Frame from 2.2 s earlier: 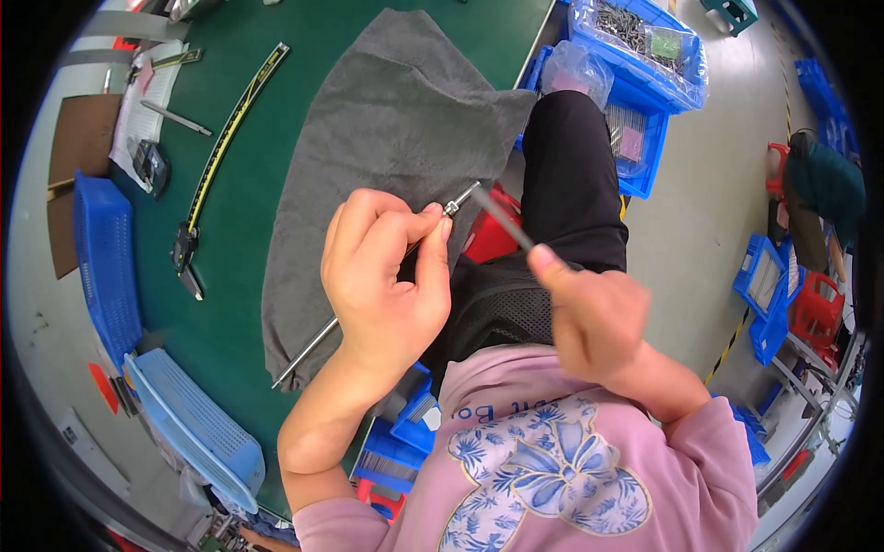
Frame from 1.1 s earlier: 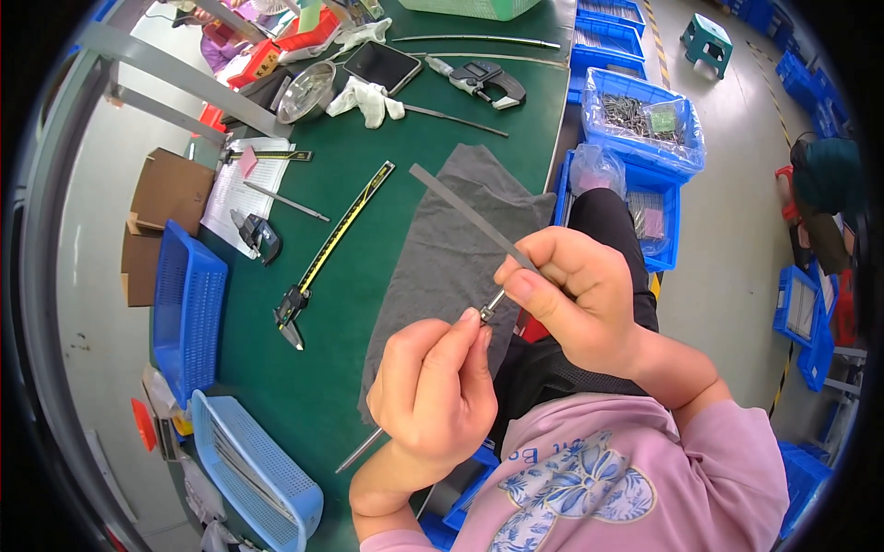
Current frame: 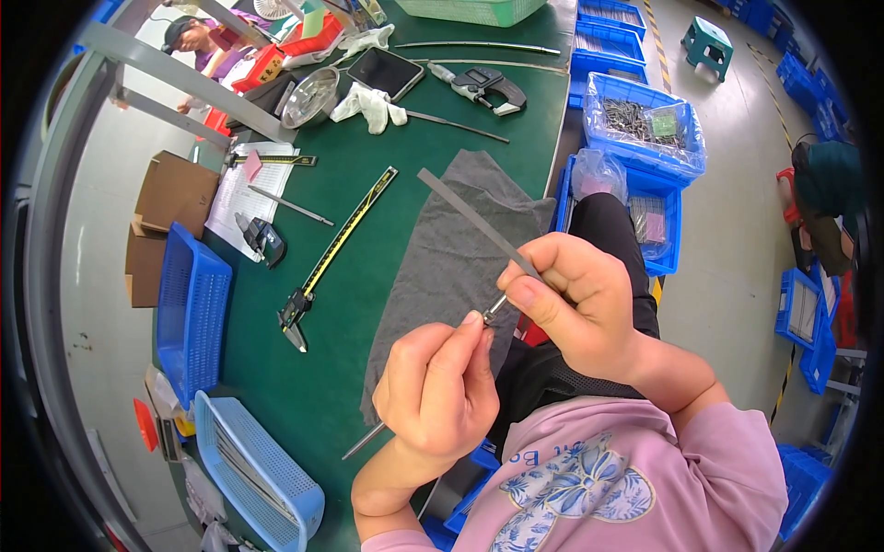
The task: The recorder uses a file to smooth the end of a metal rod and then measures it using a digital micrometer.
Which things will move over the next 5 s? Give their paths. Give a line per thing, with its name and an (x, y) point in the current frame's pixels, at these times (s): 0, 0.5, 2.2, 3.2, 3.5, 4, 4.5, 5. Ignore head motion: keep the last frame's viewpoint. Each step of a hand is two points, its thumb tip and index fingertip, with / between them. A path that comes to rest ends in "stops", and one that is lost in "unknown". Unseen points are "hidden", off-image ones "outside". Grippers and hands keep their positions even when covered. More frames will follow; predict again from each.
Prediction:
long steel rod with collar: (425, 378) (424, 379) hidden (453, 340) stops
flat metal file: (482, 225) (481, 226) (527, 283) (519, 284) (518, 282) (518, 285) (525, 293) (531, 301)
right hand: (510, 287)/(510, 278) (508, 285)/(509, 276) (557, 316)/(541, 285) (562, 328)/(526, 290) stops

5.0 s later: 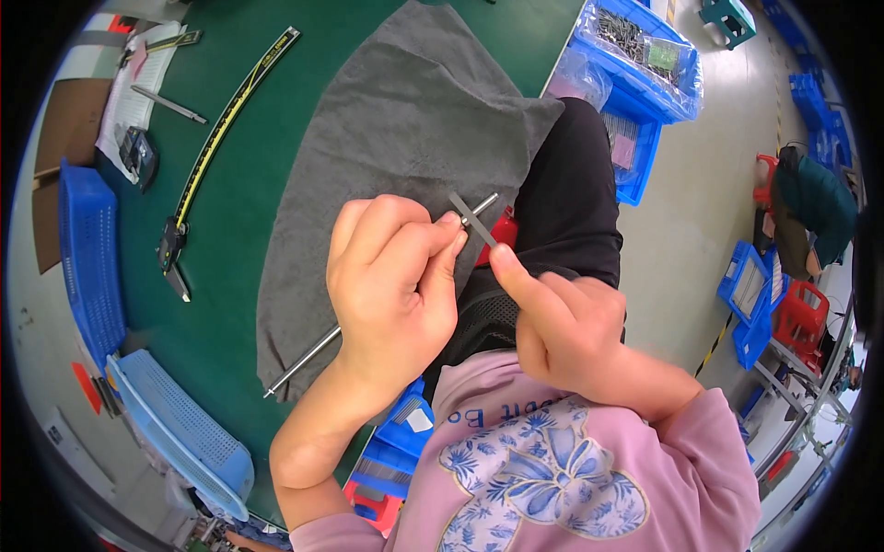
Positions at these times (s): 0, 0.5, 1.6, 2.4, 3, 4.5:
long steel rod with collar: (378, 295) (379, 295) (381, 293) (382, 294) (380, 296) (336, 282)
flat metal file: (488, 239) (465, 210) (460, 199) (459, 202) (588, 75) (524, 32)
left hand: (454, 233)/(446, 236) (454, 230)/(450, 233) (456, 230)/(452, 237) (456, 230)/(452, 237) (448, 233)/(447, 233) (373, 232)/(357, 224)
right hand: (537, 297)/(498, 244) (529, 280)/(483, 223) (522, 267)/(476, 210) (524, 275)/(479, 219) (594, 96)/(578, 59) outside

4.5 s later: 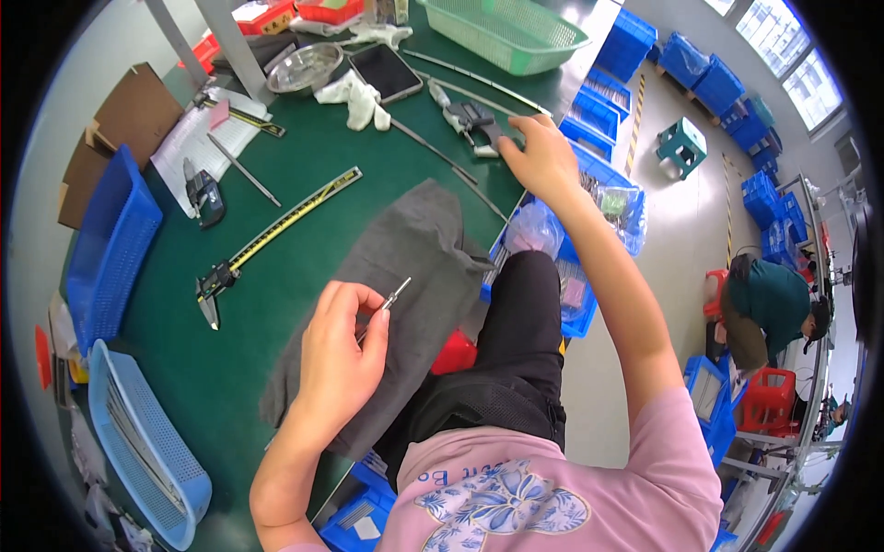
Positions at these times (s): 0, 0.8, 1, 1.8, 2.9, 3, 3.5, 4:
long steel rod with collar: (352, 342) (342, 382) (335, 382) (364, 396) stops
digital micrometer: (471, 121) (493, 131) (536, 145) (504, 336) (490, 339) (483, 338) stops
left hand: (383, 315)/(375, 307) (399, 343)/(395, 329) (407, 361)/(411, 347) (439, 410)/(448, 403) (437, 409)/(441, 407) (435, 409)/(438, 406) (434, 416)/(442, 401) (435, 417)/(443, 403)
right hand: (498, 145)/(507, 130) (480, 103)/(490, 125) (548, 116)/(508, 135) (528, 263)/(471, 355) (519, 264)/(447, 353) (507, 270)/(440, 357) (500, 270)/(436, 360) (501, 274)/(439, 358)

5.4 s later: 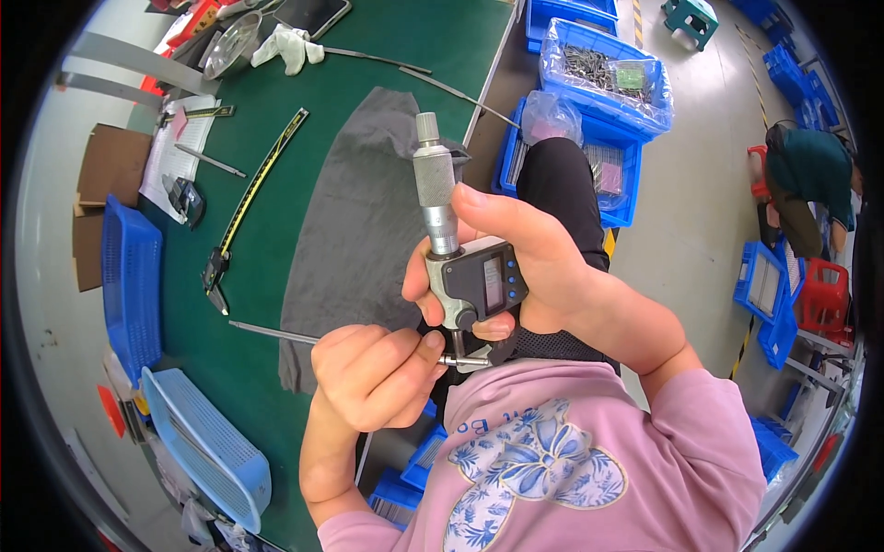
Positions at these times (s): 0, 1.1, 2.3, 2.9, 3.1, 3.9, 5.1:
long steel rod with collar: (355, 348) (219, 366) (320, 311) (325, 309) (326, 308) (329, 303) (356, 331)
digital micrometer: (456, 257) (430, 271) (498, 247) (487, 249) (485, 249) (481, 238) (461, 220)
left hand: (434, 357)/(436, 338) (84, 393)/(74, 367) (383, 336)/(378, 311) (395, 332)/(387, 307) (396, 328)/(388, 304) (385, 319)/(379, 300) (415, 301)/(411, 281)
right hand: (454, 175)/(411, 288) (398, 336)/(390, 292) (555, 142)/(446, 256) (538, 147)/(443, 260) (539, 143)/(441, 250) (508, 140)/(423, 254) (456, 253)/(451, 225)

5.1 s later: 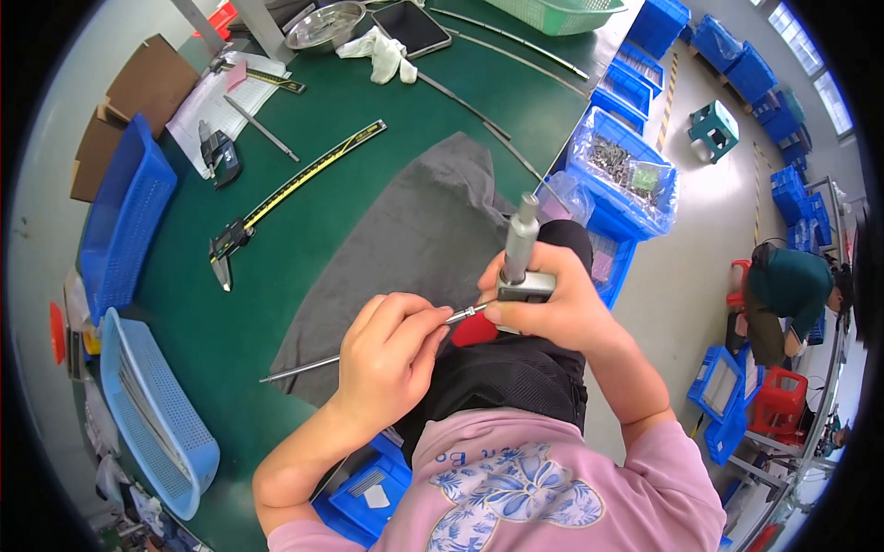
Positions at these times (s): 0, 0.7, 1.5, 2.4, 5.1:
long steel rod with collar: (376, 345) (370, 339) (371, 336) (383, 339) (395, 335)
flat metal file: (524, 161) (524, 161) (533, 155) (471, 303) (471, 309)
digital micrometer: (519, 273) (506, 84) (496, 85) stops
left hand: (435, 331)/(443, 313) (436, 315)/(441, 303) (447, 304)/(450, 296) (449, 304)/(445, 304) (443, 310)/(439, 314)
right hand: (493, 298)/(491, 273) (473, 70)/(509, 71) (548, 180)/(559, 182) (477, 324)/(482, 325) (480, 332)/(484, 338)

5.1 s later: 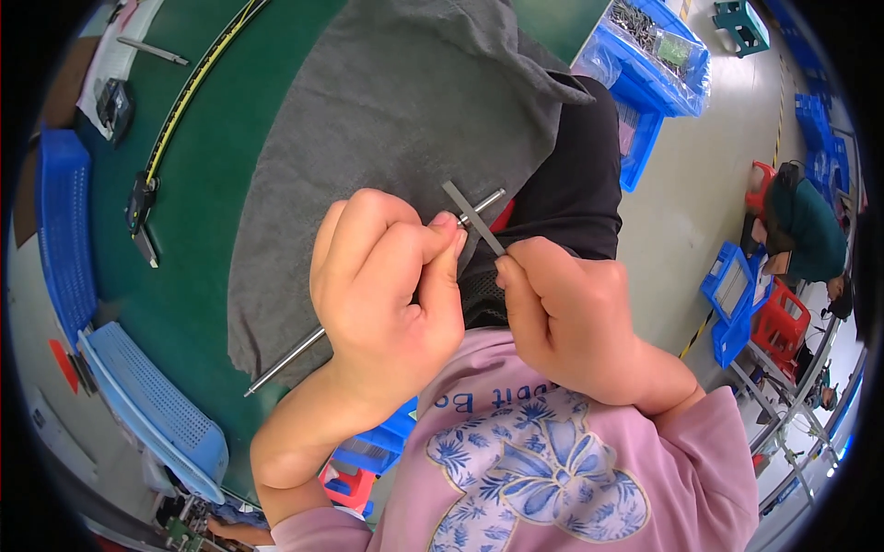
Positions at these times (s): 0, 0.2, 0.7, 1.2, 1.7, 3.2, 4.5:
long steel rod with collar: (373, 290) (373, 290) (374, 290) (375, 290) (370, 291) (345, 281) (368, 288)
flat metal file: (490, 239) (472, 218) (459, 203) (457, 205) (549, 206) hidden (508, 211)
grey cloth: (387, 138) (387, 138) (387, 138) (387, 138) (387, 138) (353, 138) (392, 138)
left hand: (444, 232)/(438, 248) (443, 232)/(438, 248) (443, 237)/(438, 249) (442, 231)/(435, 246) (439, 231)/(433, 246) (433, 176)/(425, 180) (461, 214)/(452, 209)
right hand: (502, 261)/(510, 271) (499, 257)/(505, 267) (486, 248)/(496, 255) (488, 250)/(496, 254) (542, 241)/(550, 243) (478, 153)/(480, 140) (526, 230)/(517, 264)

